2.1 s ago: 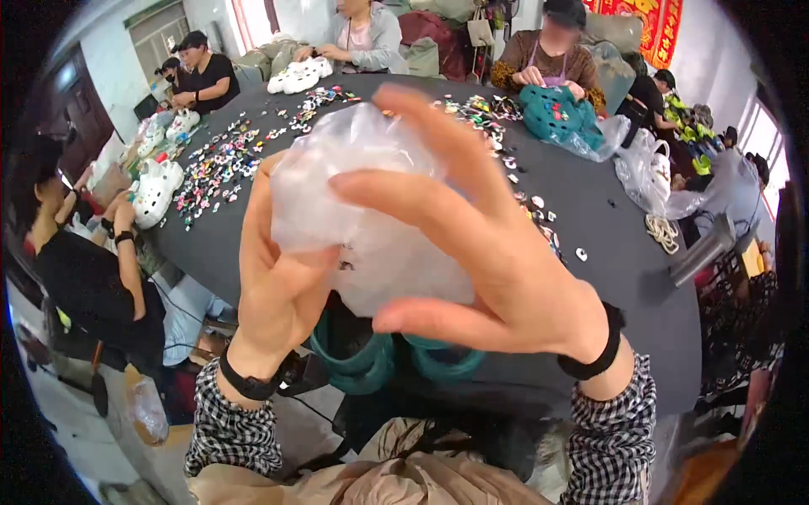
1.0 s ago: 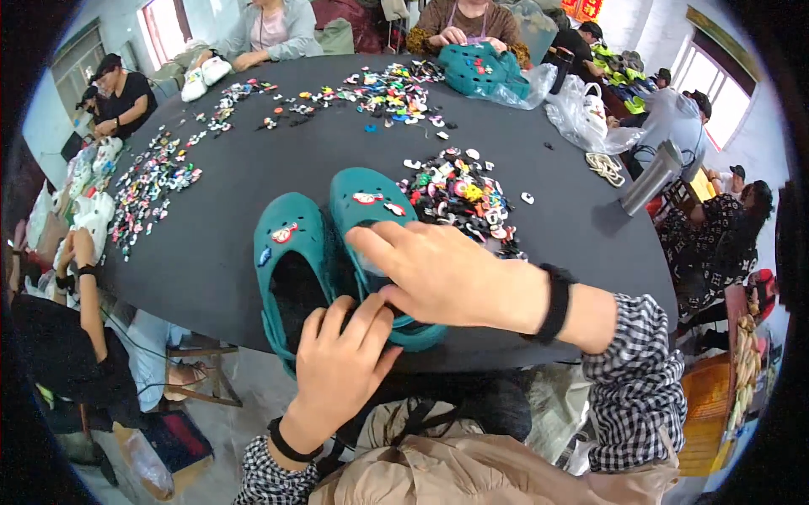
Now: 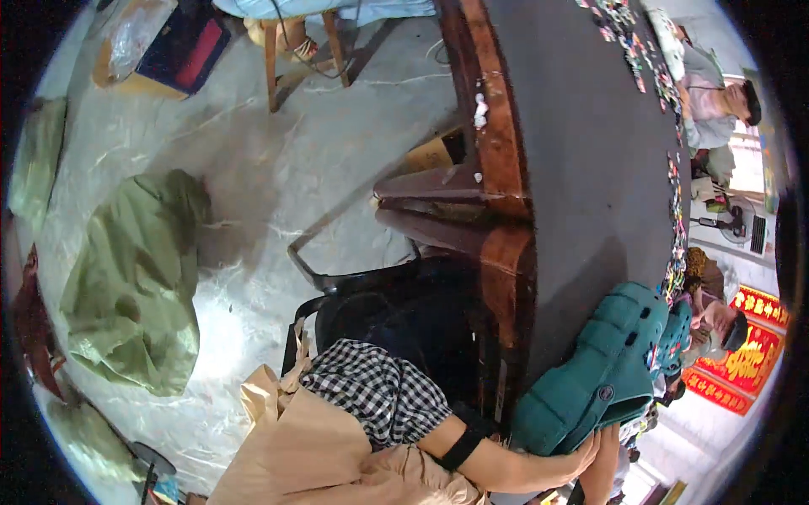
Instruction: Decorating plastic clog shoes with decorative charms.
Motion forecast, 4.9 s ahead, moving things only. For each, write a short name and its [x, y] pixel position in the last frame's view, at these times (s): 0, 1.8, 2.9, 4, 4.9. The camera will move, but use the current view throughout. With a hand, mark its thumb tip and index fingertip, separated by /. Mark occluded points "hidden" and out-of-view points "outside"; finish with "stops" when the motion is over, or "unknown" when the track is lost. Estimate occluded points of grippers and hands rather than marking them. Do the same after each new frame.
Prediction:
teal clog: [674, 338] [618, 449] [581, 438] [608, 484] [612, 488]
teal clog: [594, 372] [627, 387] [611, 344] [600, 367] [600, 367]
left hand: [567, 463]/[594, 439] [527, 446]/[559, 429] [493, 449]/[521, 439] [584, 464]/[598, 410] [597, 445]/[608, 418]
right hand: [575, 449]/[595, 421] [575, 448]/[584, 438] [574, 422]/[578, 420] [583, 426]/[589, 423] [580, 423]/[597, 418]

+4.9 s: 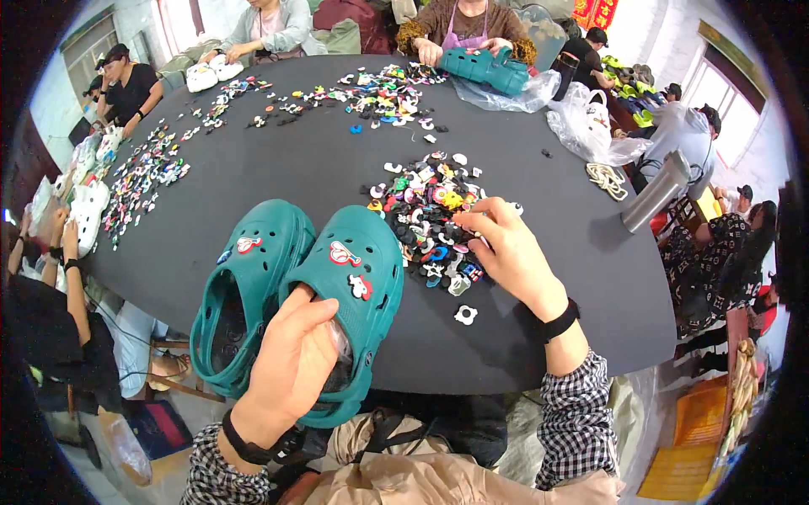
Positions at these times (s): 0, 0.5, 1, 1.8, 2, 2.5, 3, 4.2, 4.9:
teal clog: [348, 300] [349, 301] [346, 302] [352, 301] [354, 302] [355, 303] [355, 301] [331, 296] [328, 290]
blue and multicolor charm: hidden hidden [452, 239] [374, 269] [365, 266] [344, 279] [359, 277] [355, 238] [355, 238]
left hand: [330, 301]/[348, 262] [318, 269]/[345, 261] [301, 319]/[319, 289] [317, 330]/[334, 295] [324, 332]/[338, 298] [328, 336]/[341, 302] [328, 339]/[341, 307] [294, 359]/[292, 321] [283, 307]/[305, 260]
right hand: [474, 245]/[461, 224] [453, 251]/[449, 238] [466, 235]/[453, 229] [402, 268]/[398, 259] [394, 266]/[393, 255] [379, 276]/[377, 267] [379, 277]/[346, 171] [423, 233]/[412, 211] [415, 247]/[407, 232]

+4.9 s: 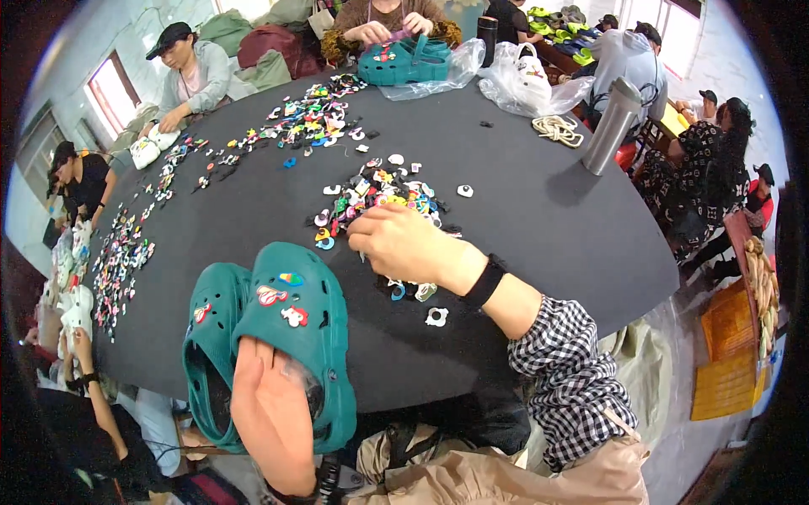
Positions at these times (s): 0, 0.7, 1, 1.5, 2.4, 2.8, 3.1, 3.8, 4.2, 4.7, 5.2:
small white and blue charm: hidden hidden hidden hidden hidden hidden [445, 154] [449, 164] [451, 170] [456, 152] [475, 143]
left hand: [252, 360]/[265, 309] [226, 417]/[206, 357] [240, 383]/[215, 340] [225, 387]/[194, 335] [236, 378]/[194, 326] [235, 379]/[195, 328] [235, 379]/[195, 326] [232, 382]/[193, 327] [233, 379]/[193, 327] [235, 382]/[195, 330] [244, 381]/[204, 329]
right hand: [375, 261]/[363, 249] [422, 201]/[409, 190] [401, 209]/[381, 194] [384, 256]/[378, 254] [397, 252]/[392, 242] [431, 177]/[409, 170] [449, 162]/[440, 146] [377, 243]/[365, 230] [446, 197]/[443, 190] [449, 155]/[449, 147] [421, 207]/[417, 197]

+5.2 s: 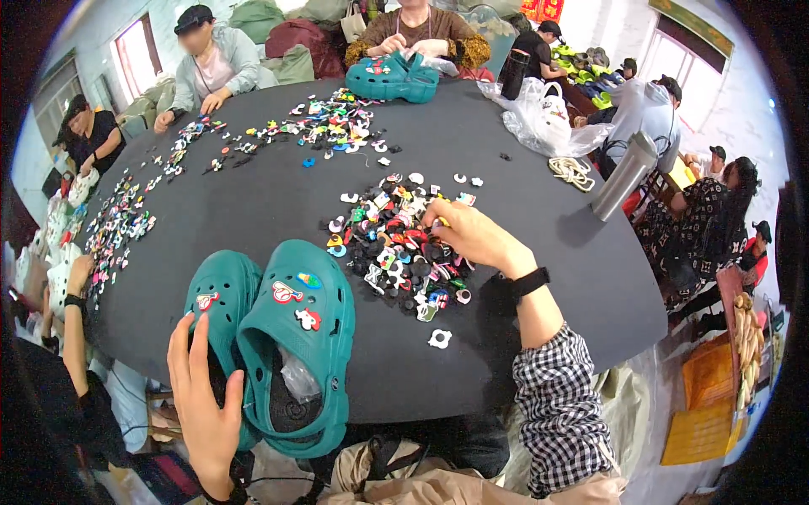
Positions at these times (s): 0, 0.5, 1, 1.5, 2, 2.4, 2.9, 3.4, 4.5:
teal clog: [222, 328] [222, 328] [221, 342] [194, 336] [197, 342] [194, 334] [188, 343] [190, 343] [194, 347]
small white and blue charm: [495, 174] [516, 169] [507, 166] [501, 169] [438, 178] [291, 176] [183, 315] [177, 317] [190, 316]
left hand: [234, 377]/[201, 319] [207, 377]/[182, 321] [198, 364]/[181, 316] [176, 365]/[187, 316] [208, 385]/[214, 343] [206, 387]/[210, 350] [217, 390]/[223, 353] [224, 387]/[226, 349] [230, 391]/[233, 353]
right hand: [433, 228]/[430, 219] [507, 172]/[508, 168] [504, 168]/[497, 162] [504, 171]/[497, 165] [452, 179]/[437, 168] [327, 193]/[320, 159] [205, 306]/[203, 291] [201, 308]/[201, 293] [198, 298]/[171, 256]

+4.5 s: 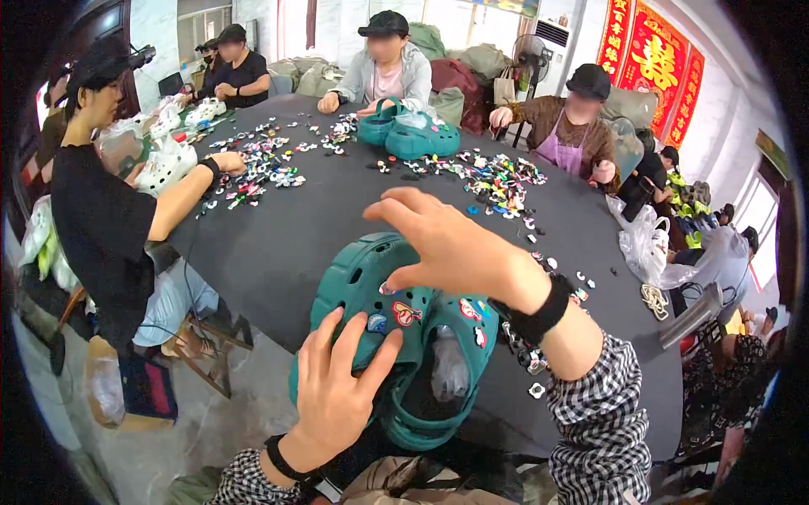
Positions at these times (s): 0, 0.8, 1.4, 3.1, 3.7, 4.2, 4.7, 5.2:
clear plastic bag: [449, 367] [449, 367] [449, 367] [449, 367] [449, 367] [449, 367] [449, 367] [342, 316]
teal clog: [445, 353] [445, 353] [445, 353] [436, 350] [431, 352] [428, 354] [403, 345] [354, 300]
teal clog: [367, 316] [370, 317] [369, 317] [365, 309] [359, 305] [348, 307] [336, 305] [294, 266]
small white and blue charm: [387, 289] [376, 295] [373, 292] [346, 253] stops
left hand: [365, 366]/[394, 335] [362, 367]/[387, 338] [360, 365]/[386, 336] [340, 336]/[350, 295] [338, 365]/[351, 337] [350, 432]/[361, 371] [357, 444]/[353, 377] [300, 394]/[289, 336]
right hand: [389, 278]/[378, 230] [390, 298]/[368, 239] [387, 296]/[372, 237] [449, 442]/[445, 405] [450, 428]/[438, 405] [443, 423]/[429, 408] [419, 417]/[405, 402] [362, 362]/[349, 345]

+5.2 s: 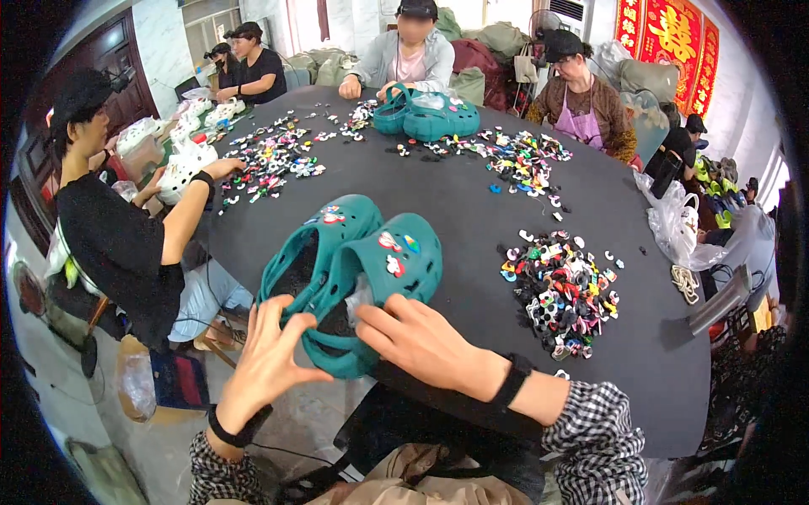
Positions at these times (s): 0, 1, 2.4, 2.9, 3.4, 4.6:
clear plastic bag: [360, 300] [322, 222] [322, 222] [322, 222] [322, 222] hidden
teal clog: [377, 284] [334, 224] stops
teal clog: [316, 252] [289, 190] [283, 200] [283, 200] [283, 200] hidden
left hand: [323, 379]/[311, 322] [275, 281]/[280, 226] [447, 365]/[463, 342] [454, 369]/[464, 344] [449, 381]/[462, 358] [446, 352]/[458, 338]
right hand: [383, 347]/[369, 329] [509, 412]/[500, 396] [539, 329]/[533, 297] [580, 288]/[577, 273] [585, 296]/[584, 281] [662, 349]/[666, 325]

